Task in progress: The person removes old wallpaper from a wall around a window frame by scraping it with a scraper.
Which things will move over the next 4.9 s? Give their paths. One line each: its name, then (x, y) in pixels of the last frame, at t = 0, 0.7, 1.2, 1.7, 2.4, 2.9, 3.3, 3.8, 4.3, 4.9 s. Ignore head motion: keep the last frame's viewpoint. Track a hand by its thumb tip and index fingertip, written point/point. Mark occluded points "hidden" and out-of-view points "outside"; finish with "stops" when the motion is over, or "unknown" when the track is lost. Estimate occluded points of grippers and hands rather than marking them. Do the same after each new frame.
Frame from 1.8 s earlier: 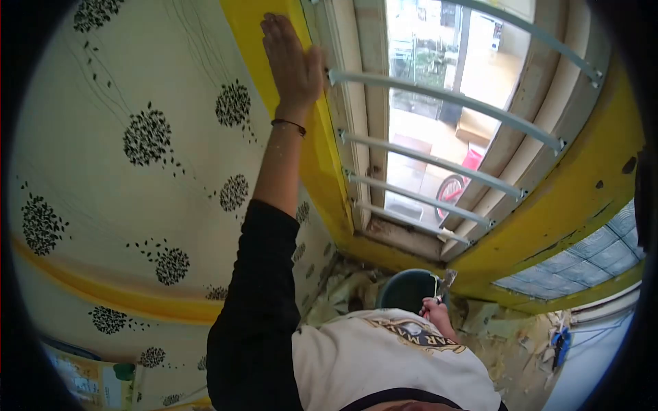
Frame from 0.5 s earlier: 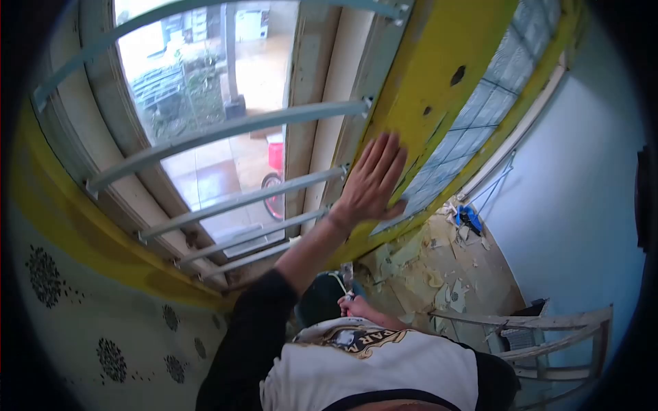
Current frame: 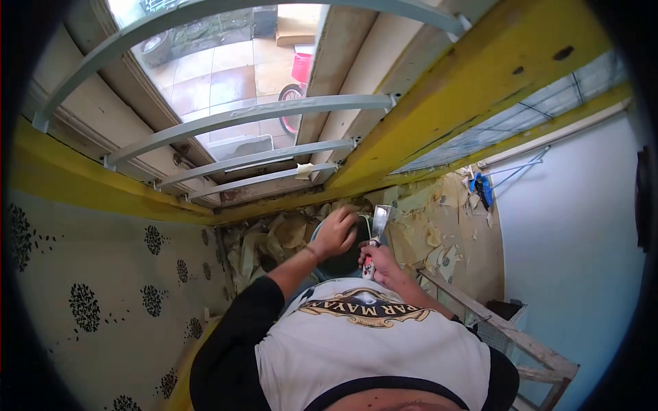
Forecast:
teal plastic bucket: (341, 255) (311, 257) (340, 239) (352, 247) (351, 249) (342, 253) (333, 249) (322, 275) (359, 273) (355, 269)
metal scraper with red and white handle: (375, 238) (333, 257) (350, 245) (364, 235) (365, 244) (372, 233) (365, 245) (353, 263) (384, 260) (388, 256)
left hand: (355, 231)/(357, 219) (324, 272)/(323, 267) (342, 262)/(348, 246) unknown
right hand: (362, 248)/(360, 245) (327, 275)/(324, 272) (325, 257)/(322, 258) (352, 244)/(352, 252) (354, 256)/(353, 255) (361, 244)/(359, 242) (352, 256)/(351, 251) (342, 274)/(340, 270) (371, 271)/(370, 267) (375, 263)/(373, 263)

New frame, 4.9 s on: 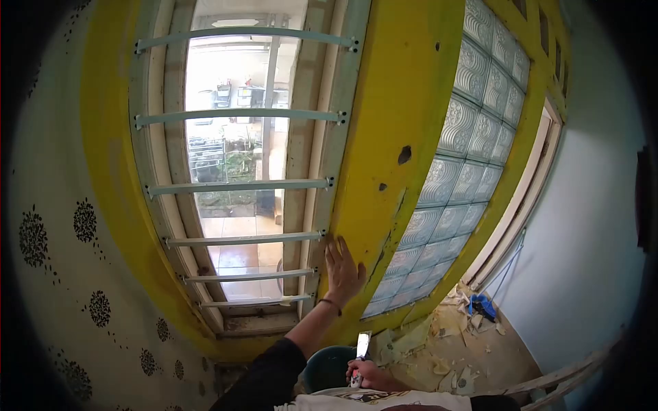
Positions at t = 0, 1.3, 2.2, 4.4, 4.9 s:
metal scraper with red and white handle: (360, 358) hidden outside hidden (386, 70)
left hand: (360, 259)/(340, 234) (289, 340)/(293, 344) (280, 334)/(283, 339) unknown
right hand: (348, 364)/(347, 365) (328, 370)/(325, 374) outside unknown

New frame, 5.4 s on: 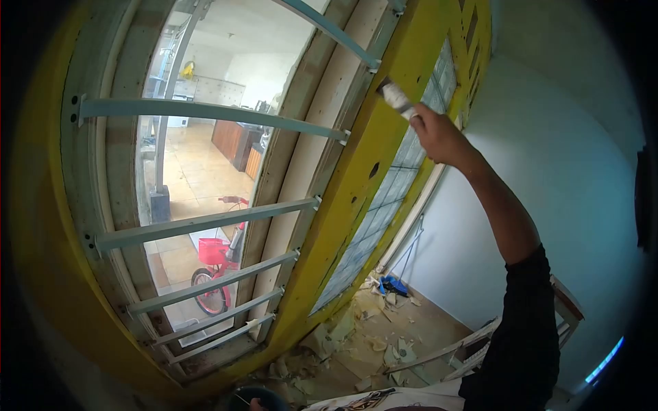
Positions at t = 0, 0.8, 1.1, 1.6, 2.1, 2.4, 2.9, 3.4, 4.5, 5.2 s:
teal plastic bucket: (257, 399) (258, 408) (256, 408) (251, 408) outside outside outside outside outside outside
metal scraper with red and white handle: (408, 111) (364, 205) (341, 206) (345, 186) (345, 190) (347, 184) (378, 167) (363, 118) (368, 195) (360, 202)
left hand: (257, 395)/(266, 401) (258, 399)/(261, 403) (257, 400)/(265, 406) (250, 401)/(258, 408) (247, 402)/(249, 405) stops
right hand: (414, 117)/(417, 119) (359, 214)/(363, 212) (332, 211)/(335, 214) (336, 192)/(341, 189) (338, 192)/(345, 189) (338, 186)/(344, 184) (357, 170)/(369, 167) (363, 129)/(371, 128) (362, 204)/(371, 200) (359, 214)/(370, 209)

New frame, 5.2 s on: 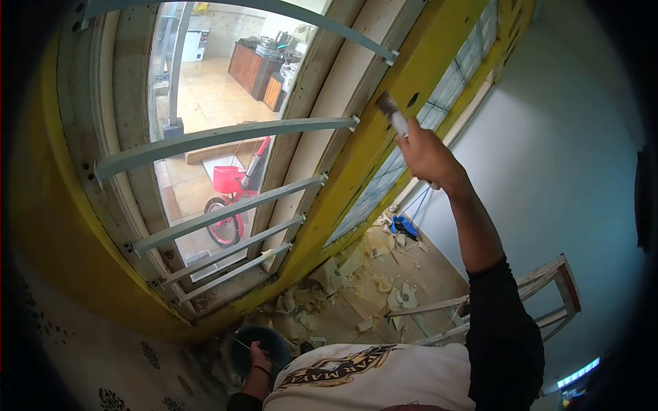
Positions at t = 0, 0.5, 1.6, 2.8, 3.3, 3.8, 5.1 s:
metal scraper with red and white handle: (401, 127) (398, 130) (367, 176) (377, 151) (357, 176) stops
right hand: (400, 140)/(411, 137) (398, 137)/(410, 137) (364, 186)/(373, 183) (383, 152)/(391, 151) (361, 186)/(366, 182) (364, 185)/(370, 183) (368, 175)/(381, 183)

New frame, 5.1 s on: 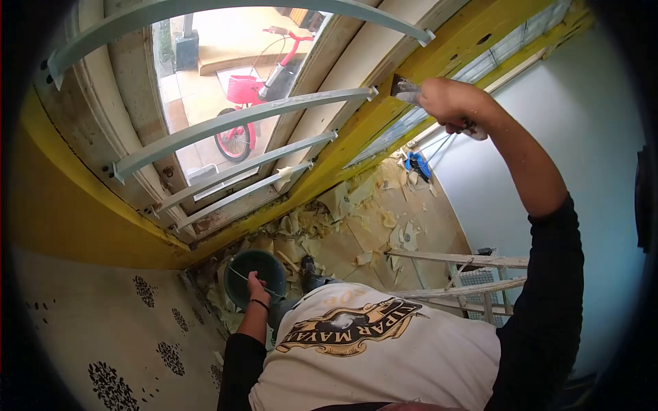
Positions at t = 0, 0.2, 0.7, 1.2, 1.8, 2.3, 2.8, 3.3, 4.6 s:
metal scraper with red and white handle: (422, 99) (419, 101) (370, 133) (373, 121) (377, 116) (378, 117) (387, 109) (381, 118) (398, 123)
left hand: (254, 271)/(256, 276) (255, 269)/(256, 275) (250, 270)/(251, 274) (243, 275)/(245, 280) (246, 277)/(247, 279) (247, 276)/(248, 280) (246, 275)/(248, 280) (250, 272)/(251, 277) (268, 270)/(270, 275)
right hand: (428, 101)/(441, 115) (419, 103)/(418, 106) (364, 128)/(367, 134) (369, 118)/(371, 123) (372, 117)/(372, 120) (372, 114)/(375, 117) (382, 106)/(384, 112) (376, 117)/(378, 117) (401, 130)/(396, 99)

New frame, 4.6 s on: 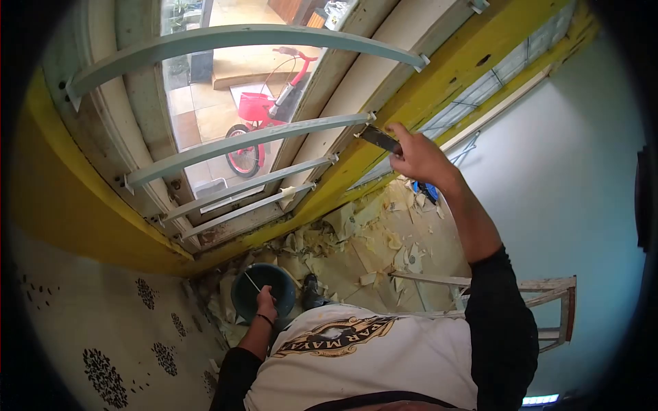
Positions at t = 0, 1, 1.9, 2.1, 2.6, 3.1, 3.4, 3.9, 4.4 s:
teal plastic bucket: (263, 293) (283, 279) (274, 289) (272, 291) (279, 285) stops
metal scraper with red and white handle: (396, 148) (362, 234) (352, 274) (341, 278) (343, 282) (338, 285) (334, 287) (333, 282) (304, 284)
left hand: (268, 285)/(269, 290) (294, 274)/(295, 276) (282, 293)/(282, 295) (272, 301)/(265, 305) (281, 291)/(277, 290) (298, 282)/(298, 282) (196, 277)/(184, 275) (172, 280)/(167, 274) (294, 284)/(297, 285)
right hand: (398, 154)/(394, 124) (360, 230)/(361, 226) (358, 278)/(351, 273) (348, 284)/(343, 279) (347, 287)/(343, 282) (344, 289)/(339, 284) (340, 292)/(336, 287) (339, 288)/(336, 282) (312, 287)/(307, 289)

